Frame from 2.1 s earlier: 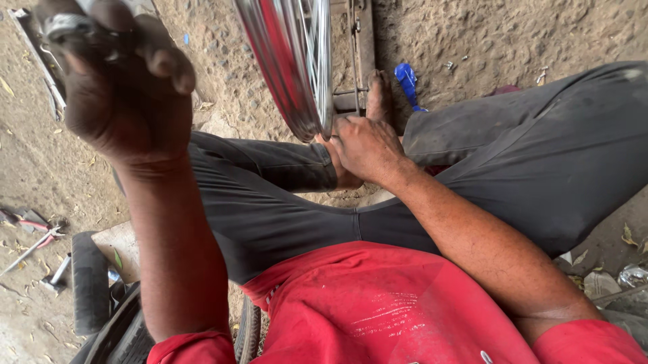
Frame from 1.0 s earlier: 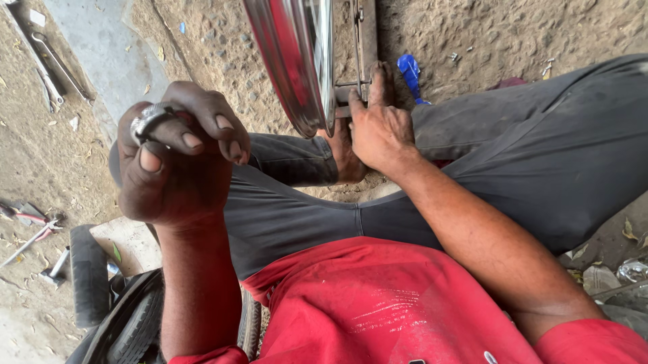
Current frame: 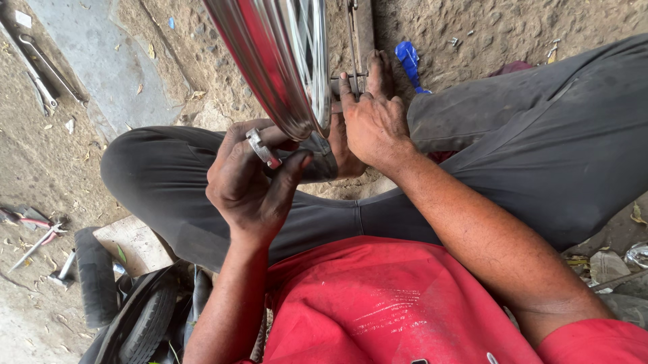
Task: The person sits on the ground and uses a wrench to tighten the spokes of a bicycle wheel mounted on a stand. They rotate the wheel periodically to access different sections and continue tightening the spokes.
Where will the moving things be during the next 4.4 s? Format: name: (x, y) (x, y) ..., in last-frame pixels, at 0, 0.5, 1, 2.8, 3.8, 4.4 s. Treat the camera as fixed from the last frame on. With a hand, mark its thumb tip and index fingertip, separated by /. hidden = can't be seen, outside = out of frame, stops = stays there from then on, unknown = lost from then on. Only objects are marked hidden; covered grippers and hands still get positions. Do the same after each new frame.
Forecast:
chrome spoked bicycle wheel: (278, 56) (286, 55) (280, 57) outside outside outside
ring-shaped metal spoke wrench: (263, 149) (210, 84) hidden hidden hidden (61, 160)
left hand: (307, 156)/(287, 137) (268, 110)/(245, 99) (309, 138)/(307, 130) (50, 133)/(59, 126) (200, 150)/(202, 138) (36, 191)/(53, 154)
right hand: (356, 118)/(346, 75) (357, 120)/(348, 76) (361, 121)/(346, 72) (326, 132)/(329, 106) (324, 120)/(318, 112) (323, 131)/(316, 114)

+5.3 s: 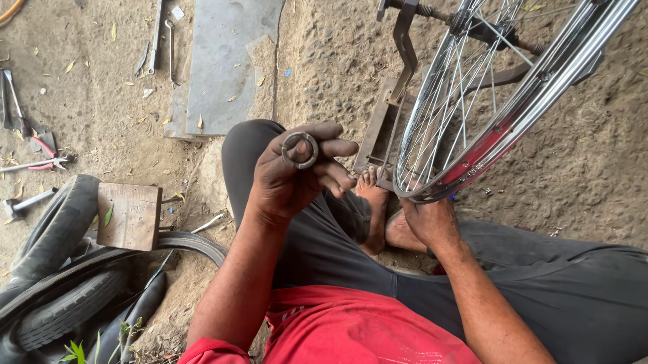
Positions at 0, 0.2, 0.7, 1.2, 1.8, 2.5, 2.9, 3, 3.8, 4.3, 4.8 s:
chrome spoked bicycle wheel: (491, 86) (489, 90) (482, 94) (477, 102) (410, 116) (372, 85) (362, 86) (363, 86) (367, 101) (377, 115) (388, 119)
ring-shaped metal spoke wrench: (300, 150) (309, 154) (321, 153) (332, 160) (372, 160) (402, 160) (397, 162) (401, 160) (394, 161) (383, 172) (386, 160)
left hand: (301, 145)/(334, 128) (312, 150)/(346, 134) (320, 151)/(355, 134) (333, 160)/(366, 145) (368, 148)/(371, 145) (408, 155)/(413, 146) (401, 159)/(402, 150) (406, 157)/(412, 151) (392, 143)/(394, 137) (400, 162)/(404, 146) (374, 143)/(373, 136)
right hand: (399, 194)/(402, 186) (398, 193)/(402, 185) (397, 193)/(397, 181) (395, 192)/(396, 182) (399, 201)/(403, 178) (402, 200)/(406, 174) (401, 197)/(403, 196) (399, 197)/(402, 199) (389, 202)/(399, 197) (391, 202)/(397, 198) (389, 201)/(402, 177)

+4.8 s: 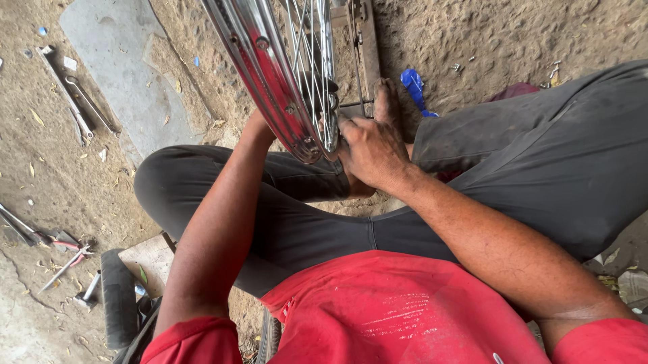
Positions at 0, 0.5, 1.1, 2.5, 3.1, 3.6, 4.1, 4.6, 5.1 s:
chrome spoked bicycle wheel: (283, 71) (285, 71) (288, 73) (277, 70) (259, 67) (253, 63) (254, 65) (261, 66) (267, 71)
left hand: (305, 95)/(304, 87) (284, 74)/(290, 74) (296, 90)/(298, 88) (296, 89)/(300, 73) (320, 85)/(320, 74) (329, 91)/(327, 83) (335, 89)/(334, 82) (317, 112)/(324, 94) (341, 97)/(329, 89)
right hand: (337, 149)/(336, 118) (336, 172)/(336, 151) (343, 169)/(357, 155) (339, 160)/(346, 130) (341, 152)/(346, 119) stops

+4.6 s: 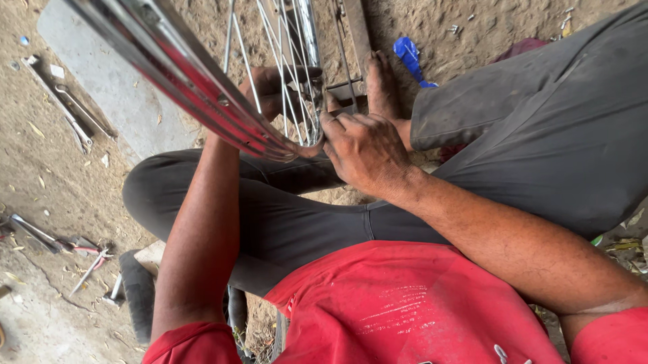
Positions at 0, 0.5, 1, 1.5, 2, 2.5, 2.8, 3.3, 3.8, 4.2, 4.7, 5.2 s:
chrome spoked bicycle wheel: (223, 66) (232, 69) (234, 70) (250, 68) (235, 55) outside (292, 36) stops
left hand: (297, 104)/(304, 83) (321, 85)/(308, 77) (323, 88)/(322, 70) (292, 99)/(294, 73) (277, 94)/(281, 80) (265, 92)/(265, 84) (247, 62)/(244, 55) (255, 45)/(256, 42) (262, 57)/(262, 55) (264, 61)/(264, 56) (258, 95)/(281, 93) (282, 103)/(293, 91)
right hand: (328, 150)/(326, 116) (327, 147)/(327, 112) (328, 148)/(326, 114) (314, 160)/(330, 132) (320, 154)/(318, 122) outside outside (346, 273)/(349, 256) outside outside (407, 68)/(429, 70) (362, 63)/(379, 58)

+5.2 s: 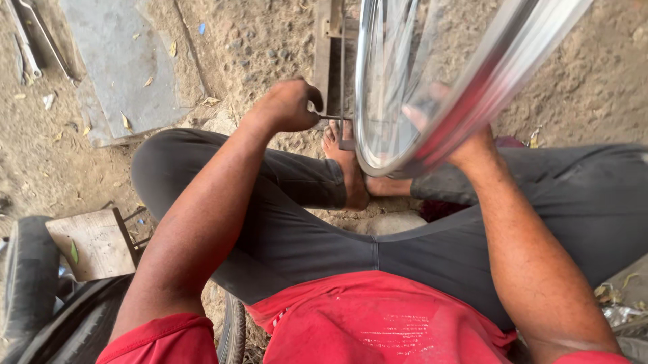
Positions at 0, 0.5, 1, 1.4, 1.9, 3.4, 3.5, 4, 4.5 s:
chrome spoked bicycle wheel: (446, 71) (446, 71) (446, 71) (446, 71) (446, 71) (446, 71) (446, 71) (429, 85) (424, 87)
left hand: (308, 117)/(320, 110) (325, 130)/(330, 122) (330, 123)/(333, 116) (330, 121)/(334, 118) (333, 118)/(332, 116) (336, 121)/(334, 124) stops
right hand: (407, 111)/(420, 112) (395, 114)/(402, 106) (398, 118)/(404, 111) (396, 116)/(404, 109) (405, 115)/(412, 111) (381, 172)/(391, 145) (371, 192)/(386, 170) (377, 179)/(379, 166) (379, 176)/(385, 166)

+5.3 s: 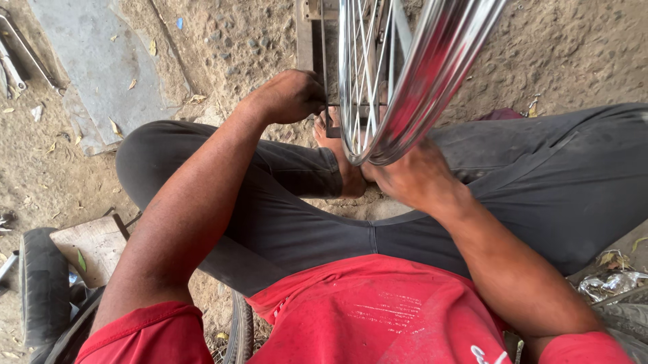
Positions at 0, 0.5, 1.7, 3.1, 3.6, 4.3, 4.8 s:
chrome spoked bicycle wheel: (405, 71) (404, 68) (412, 68) (313, 16) (330, 20) (328, 21) (313, 28)
left hand: (325, 103)/(322, 107) (323, 104)/(321, 106) (318, 106)/(316, 109) (339, 94)/(332, 94) (332, 117)/(321, 110) (334, 108)/(342, 98) (342, 103)/(324, 91)
right hand: (360, 163)/(368, 154) (353, 171)/(367, 147) (356, 155)/(364, 148) (344, 136)/(349, 137) (344, 138)/(351, 132) (340, 138)/(353, 130) (341, 148)/(352, 141)

